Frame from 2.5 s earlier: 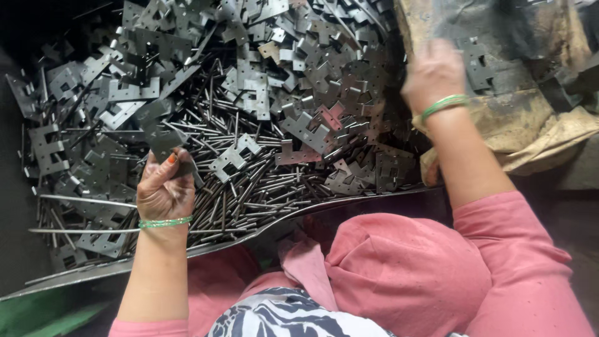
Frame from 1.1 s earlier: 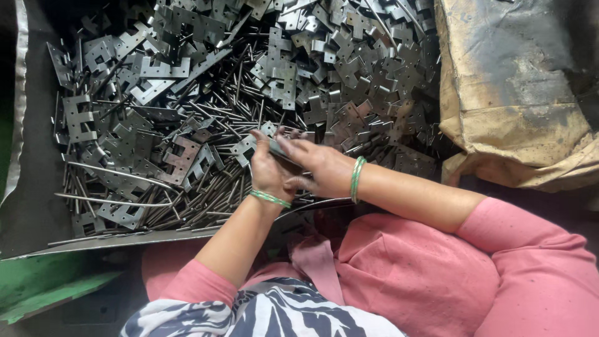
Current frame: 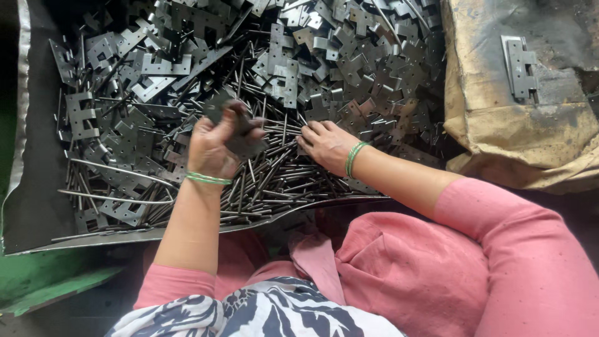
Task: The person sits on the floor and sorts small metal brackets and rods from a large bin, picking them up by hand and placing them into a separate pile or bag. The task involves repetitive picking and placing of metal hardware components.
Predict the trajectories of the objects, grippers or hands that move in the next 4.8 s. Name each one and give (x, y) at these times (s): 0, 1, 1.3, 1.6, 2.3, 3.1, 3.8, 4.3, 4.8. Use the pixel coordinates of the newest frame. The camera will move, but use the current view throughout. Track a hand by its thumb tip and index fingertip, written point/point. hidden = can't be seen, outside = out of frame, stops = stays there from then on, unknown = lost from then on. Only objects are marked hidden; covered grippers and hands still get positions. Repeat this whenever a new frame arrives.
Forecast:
notched steel hinge plate: (234, 122) (228, 165) (264, 160) (400, 82) (502, 96) (502, 96) (502, 96) hidden hidden
notched steel hinge plate: hidden (278, 131) (262, 146) (407, 77) (512, 94) (512, 94) (512, 94) hidden hidden
notched steel hinge plate: hidden hidden hidden (181, 129) (202, 136) (228, 137) (280, 165) (521, 35) (508, 68)
notched steel hinge plate: hidden hidden hidden hidden (359, 115) (350, 116) (291, 162) (524, 34) (513, 67)
notched steel hinge plate: hidden hidden hidden hidden hidden (187, 170) (187, 170) (209, 151) (240, 138)
left hand: (240, 117)/(249, 111) (264, 127)/(275, 115) (304, 137)/(293, 118) (197, 138)/(175, 117) (200, 122)/(193, 119) (245, 130)/(238, 129) (278, 138)/(298, 135) (218, 147)/(201, 133) (232, 133)/(227, 125)
right hand: (318, 153)/(299, 135) (333, 125)/(329, 104) (323, 144)/(309, 120) (439, 70)/(418, 52) (442, 79)/(443, 65) (369, 98)/(368, 93) (310, 165)/(285, 126) (520, 66)/(544, 20) (359, 147)/(349, 139)

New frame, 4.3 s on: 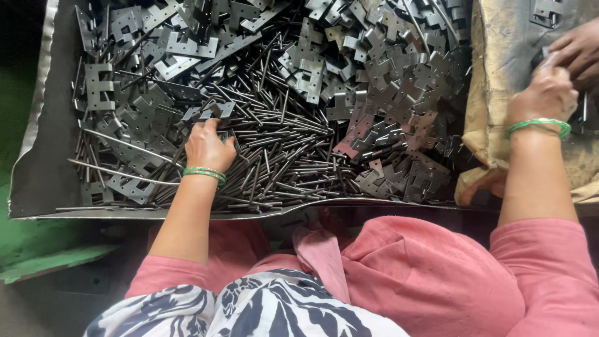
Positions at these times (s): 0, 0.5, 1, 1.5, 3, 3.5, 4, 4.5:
notched steel hinge plate: (545, 60) (534, 89) (534, 89) (534, 89) hidden hidden hidden hidden
notched steel hinge plate: (548, 60) (540, 89) (540, 89) (540, 89) hidden hidden hidden hidden
notched steel hinge plate: (227, 140) (270, 128) (282, 132) (258, 119) (560, 98) (560, 98) hidden hidden
notched steel hinge plate: hidden (360, 130) (360, 133) (370, 120) (564, 100) (564, 100) hidden hidden
notched steel hinge plate: hidden hidden hidden hidden (227, 117) (254, 91) (283, 139) (298, 156)
notched steel hinge plate: hidden hidden hidden hidden hidden (368, 146) (432, 101) (359, 119)
left hand: (233, 139)/(217, 122) (253, 125)/(250, 116) (272, 137)/(279, 116) (278, 120)/(283, 120) (255, 151)/(239, 120) (241, 120)/(234, 95) (271, 148)/(271, 138) (298, 141)/(310, 131)
right hand: (539, 91)/(567, 49) (372, 153)/(363, 144) (376, 126)/(371, 118) (384, 110)/(365, 95) (473, 96)/(475, 79) (381, 143)/(379, 138) (426, 87)/(424, 85) (349, 138)/(356, 87)

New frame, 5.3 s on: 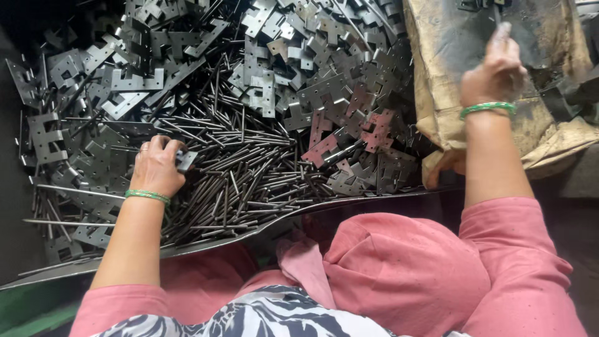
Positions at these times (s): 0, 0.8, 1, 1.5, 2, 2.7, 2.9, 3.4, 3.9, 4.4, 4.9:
notched steel hinge plate: (498, 23) (488, 78) (488, 78) (488, 78) (488, 78) hidden hidden hidden hidden hidden hidden
notched steel hinge plate: (500, 23) (494, 79) (494, 79) (494, 79) (494, 79) hidden hidden hidden hidden hidden hidden
notched steel hinge plate: (184, 160) (241, 150) (231, 156) (153, 161) (278, 163) (245, 159) (231, 173) (262, 150) (488, 47) (476, 72) (476, 72)
notched steel hinge plate: hidden hidden hidden hidden (319, 125) (327, 143) (294, 143) (266, 143) (489, 47) (481, 72) (481, 72)
notched steel hinge plate: hidden (263, 164) (253, 169) (203, 183) (203, 183) (203, 183) (203, 183) (203, 183) (228, 172) (184, 160) (256, 180)
left hand: (186, 167)/(182, 148) (257, 152)/(250, 144) (246, 153)/(244, 145) (111, 142)/(131, 126) (277, 160)/(277, 152) (260, 172)/(267, 167) (253, 159)/(258, 145) (282, 162)/(287, 144) (224, 174)/(213, 163) (172, 148)/(179, 147) (260, 177)/(262, 166)
right hand: (487, 66)/(495, 39) (331, 129)/(318, 109) (336, 133)/(325, 120) (334, 142)/(320, 125) (341, 125)/(336, 112) (339, 132)/(330, 129) (314, 144)/(307, 132) (307, 156)/(281, 128) (490, 81)/(512, 42) (327, 127)/(310, 106) (326, 126)/(319, 116)

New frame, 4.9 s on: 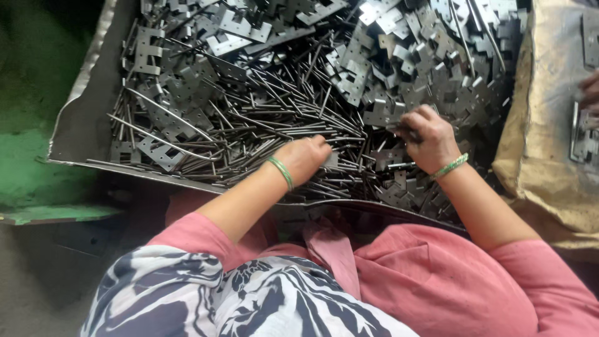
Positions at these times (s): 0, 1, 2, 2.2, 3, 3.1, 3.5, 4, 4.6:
notched steel hinge plate: (328, 159) (351, 130) (468, 110) outside (593, 143) (593, 143) (593, 143) (593, 143) hidden
notched steel hinge plate: (408, 131) (358, 120) (470, 110) outside outside outside outside outside hidden
notched steel hinge plate: hidden hidden hidden (257, 117) (341, 134) (350, 141) (337, 134) (276, 122) (366, 120)
notched steel hinge plate: hidden hidden hidden hidden (426, 117) (427, 119) (396, 131) (386, 138) (381, 124)
notched steel hinge plate: hidden hidden hidden hidden (318, 159) (316, 163) (320, 155) (308, 148) (302, 137)
left hand: (319, 159)/(324, 150) (344, 135)/(341, 118) (223, 129)/(213, 91) (235, 128)/(230, 101) (324, 135)/(322, 126) (328, 152)/(325, 129) (324, 140)/(323, 130) (235, 78)/(272, 78) (341, 142)/(346, 118)
right hand: (402, 133)/(402, 121) (372, 146)/(364, 110) (462, 123)/(475, 93) (585, 150)/outside (414, 129)/(419, 111) (419, 119)/(421, 107) (387, 147)/(385, 125) (379, 145)/(376, 127) (383, 134)/(381, 111)

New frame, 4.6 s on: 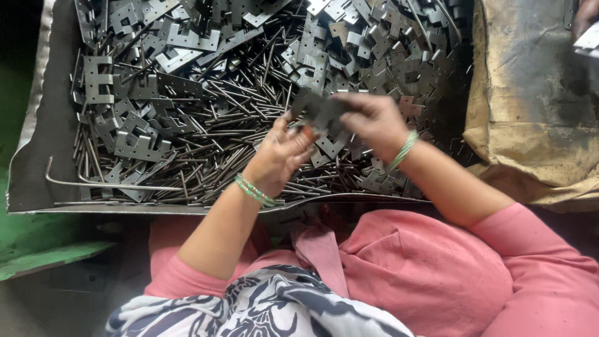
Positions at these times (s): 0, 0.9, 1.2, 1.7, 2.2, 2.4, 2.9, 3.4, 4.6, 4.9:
notched steel hinge plate: (309, 110) (531, 75) (531, 75) (531, 75) (531, 75) hidden hidden hidden hidden hidden
notched steel hinge plate: (325, 112) (537, 77) (537, 77) (537, 77) (537, 77) hidden hidden hidden hidden hidden
notched steel hinge plate: (267, 138) (243, 118) (247, 106) (266, 148) (266, 150) (294, 149) (460, 63) (539, 84) stops
notched steel hinge plate: hidden hidden hidden (369, 95) (349, 115) (302, 144) (463, 56) (545, 85) stops
notched steel hinge plate: (319, 132) (319, 132) (319, 132) (319, 132) (319, 132) (318, 132) (314, 130) (308, 119) (221, 103) (254, 126)
notched steel hinge plate: hidden hidden hidden hidden hidden hidden hidden hidden (366, 102) (335, 111)
left hand: (301, 136)/(304, 111) (220, 100)/(231, 98) (258, 123)/(249, 101) (277, 155)/(265, 150) (272, 136)/(283, 128) (273, 121)/(309, 123) (330, 158)/(337, 138) (310, 130)/(307, 114) (237, 111)/(244, 106) (258, 108)/(268, 105)
right hand: (345, 119)/(338, 97) (366, 114)/(388, 86) (367, 115)/(380, 89) (377, 117)/(367, 87) (357, 113)/(349, 107) (322, 165)/(293, 150) (475, 71)/(481, 47) (393, 97)/(398, 69) (372, 103)/(366, 91) (338, 115)/(333, 88)

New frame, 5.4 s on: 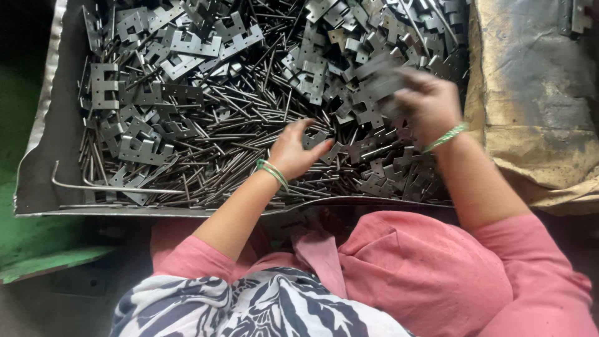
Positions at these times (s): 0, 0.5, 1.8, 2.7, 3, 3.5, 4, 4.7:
notched steel hinge plate: (376, 86) (542, 92) (542, 92) hidden hidden hidden hidden hidden
notched steel hinge plate: (382, 82) (547, 93) (547, 93) hidden hidden hidden hidden hidden
notched steel hinge plate: (320, 145) (315, 139) (289, 128) (75, 168) (35, 163) outside outside outside
notched steel hinge plate: hidden (362, 102) (364, 119) (275, 84) hidden hidden hidden hidden
long bent metal rods: (114, 189) (114, 189) (114, 189) (114, 189) (114, 189) (114, 189) (114, 189) (122, 217)
left hand: (328, 142)/(315, 121) (312, 145)/(294, 127) (279, 136)/(284, 126) (121, 153)/(117, 136) (110, 152)/(96, 131) (108, 153)/(81, 128) (96, 162)/(74, 139) (51, 178)/(40, 168)
right hand: (405, 97)/(400, 76) (493, 82)/(498, 56) (381, 92)/(378, 90) (283, 64)/(277, 55) (160, 16)/(158, 11) outside (170, 90)/(165, 84) (176, 190)/(161, 172)

